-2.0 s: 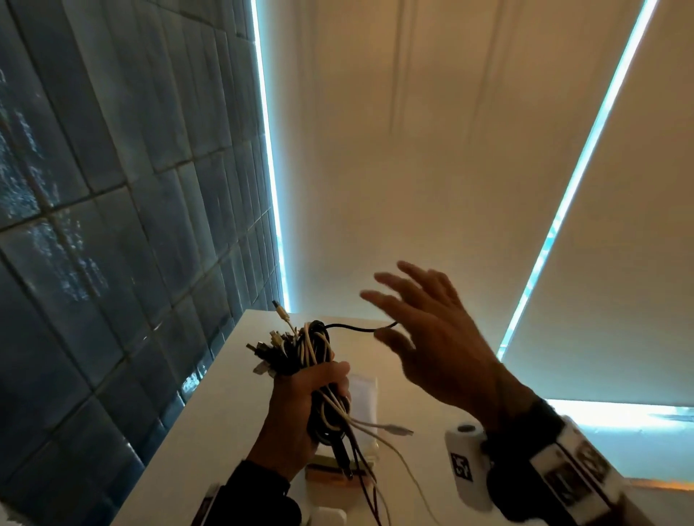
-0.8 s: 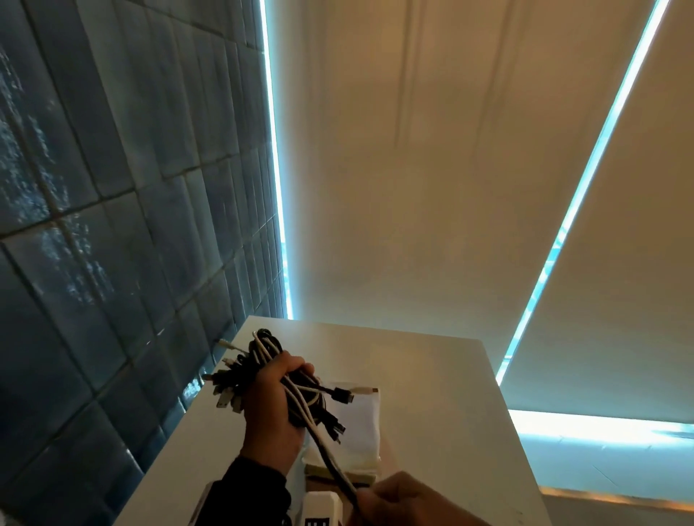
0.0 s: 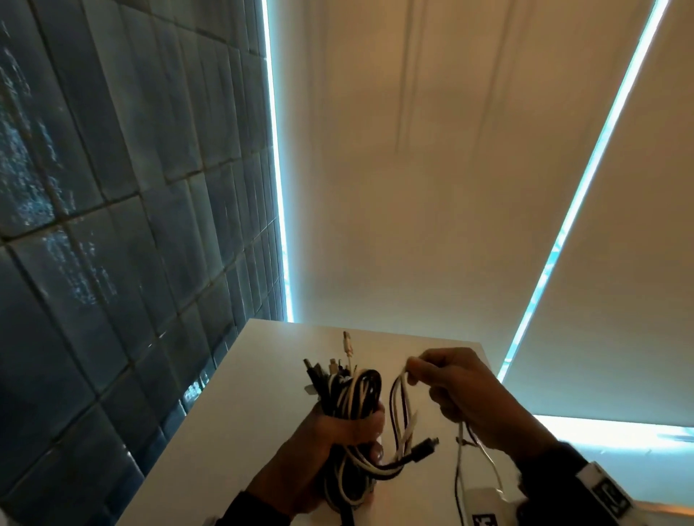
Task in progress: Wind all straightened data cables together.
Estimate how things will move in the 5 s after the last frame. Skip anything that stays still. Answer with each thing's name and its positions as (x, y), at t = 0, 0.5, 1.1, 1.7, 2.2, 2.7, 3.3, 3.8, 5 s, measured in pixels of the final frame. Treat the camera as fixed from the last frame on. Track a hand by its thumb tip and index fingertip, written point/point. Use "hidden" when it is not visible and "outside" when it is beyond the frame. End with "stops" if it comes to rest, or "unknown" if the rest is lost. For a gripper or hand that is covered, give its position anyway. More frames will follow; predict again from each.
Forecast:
bundle of black and white data cables: (351, 428) (382, 434) (371, 437) (354, 433) (323, 396) (312, 364) (328, 365) (352, 411) (342, 418)
left hand: (387, 432)/(390, 415) (431, 463)/(422, 418) (405, 472)/(405, 422) (396, 420)/(388, 406) (351, 384)/(341, 382) (345, 358)/(331, 343) (359, 351)/(343, 339) (387, 432)/(391, 406) (378, 434)/(379, 419)
right hand: (408, 358)/(408, 384) (395, 344)/(400, 372) (397, 333)/(394, 361) (390, 349)/(379, 376) (353, 442)/(342, 415) (384, 441)/(355, 448) (361, 463)/(365, 504) (392, 392)/(383, 402) (413, 420)/(432, 448)

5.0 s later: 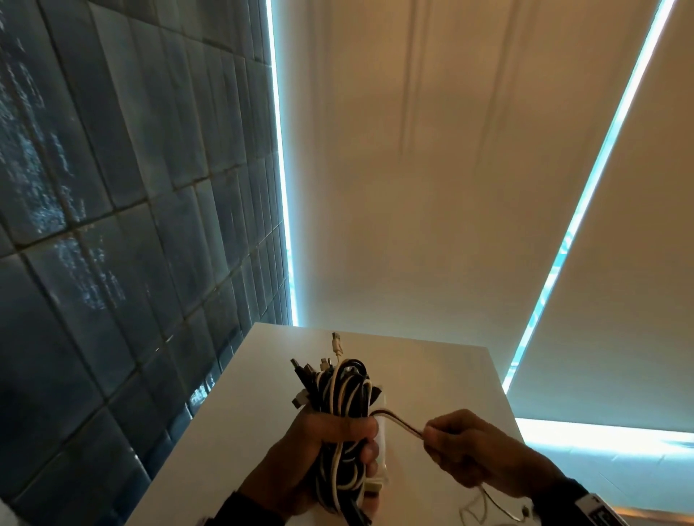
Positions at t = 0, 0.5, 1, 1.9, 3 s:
bundle of black and white data cables: (345, 423) (354, 446) (313, 408) (361, 434) (358, 432)
right hand: (416, 425)/(435, 454) (383, 399)/(360, 398) (353, 483)/(342, 467) (389, 433)/(398, 441) (412, 390)/(407, 388)

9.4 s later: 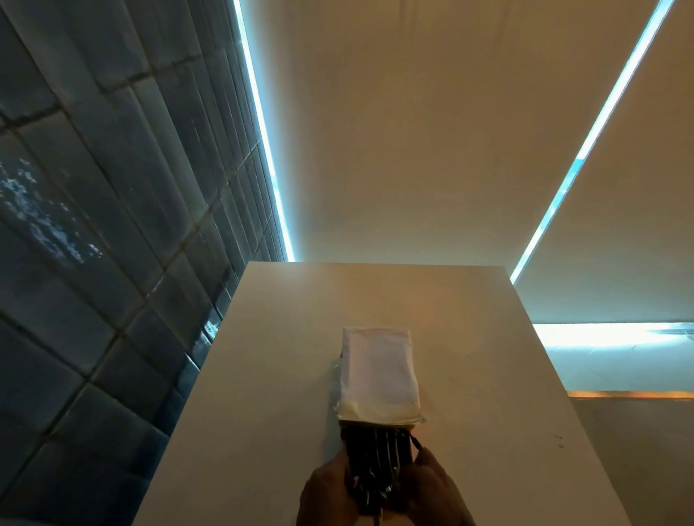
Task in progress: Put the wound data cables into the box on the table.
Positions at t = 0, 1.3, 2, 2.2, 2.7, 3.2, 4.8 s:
left hand: (362, 469)/(358, 443) (375, 507)/(357, 485) (361, 487)/(351, 478) (395, 522)/(371, 480) (376, 491)/(367, 471) (385, 480)/(363, 483) (378, 494)/(357, 498)
right hand: (386, 487)/(384, 475) (402, 460)/(416, 465) (388, 481)/(414, 470) (385, 482)/(411, 470) (378, 488)/(411, 487) (397, 480)/(414, 482) (372, 489)/(392, 468)

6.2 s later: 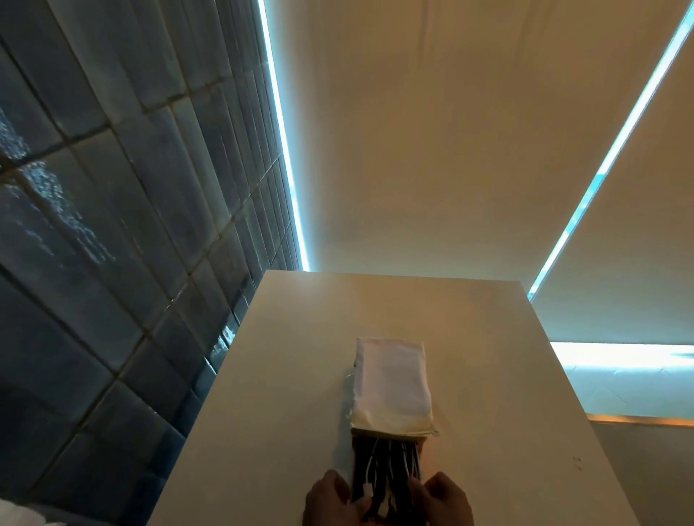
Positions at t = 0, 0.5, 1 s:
small dark box drawer: (387, 485) (391, 450) (389, 446)
left hand: (366, 517)/(343, 512) (365, 450)/(352, 444) (366, 447)/(356, 423)
right hand: (404, 477)/(429, 503) (416, 453)/(425, 460) (405, 461)/(413, 434)

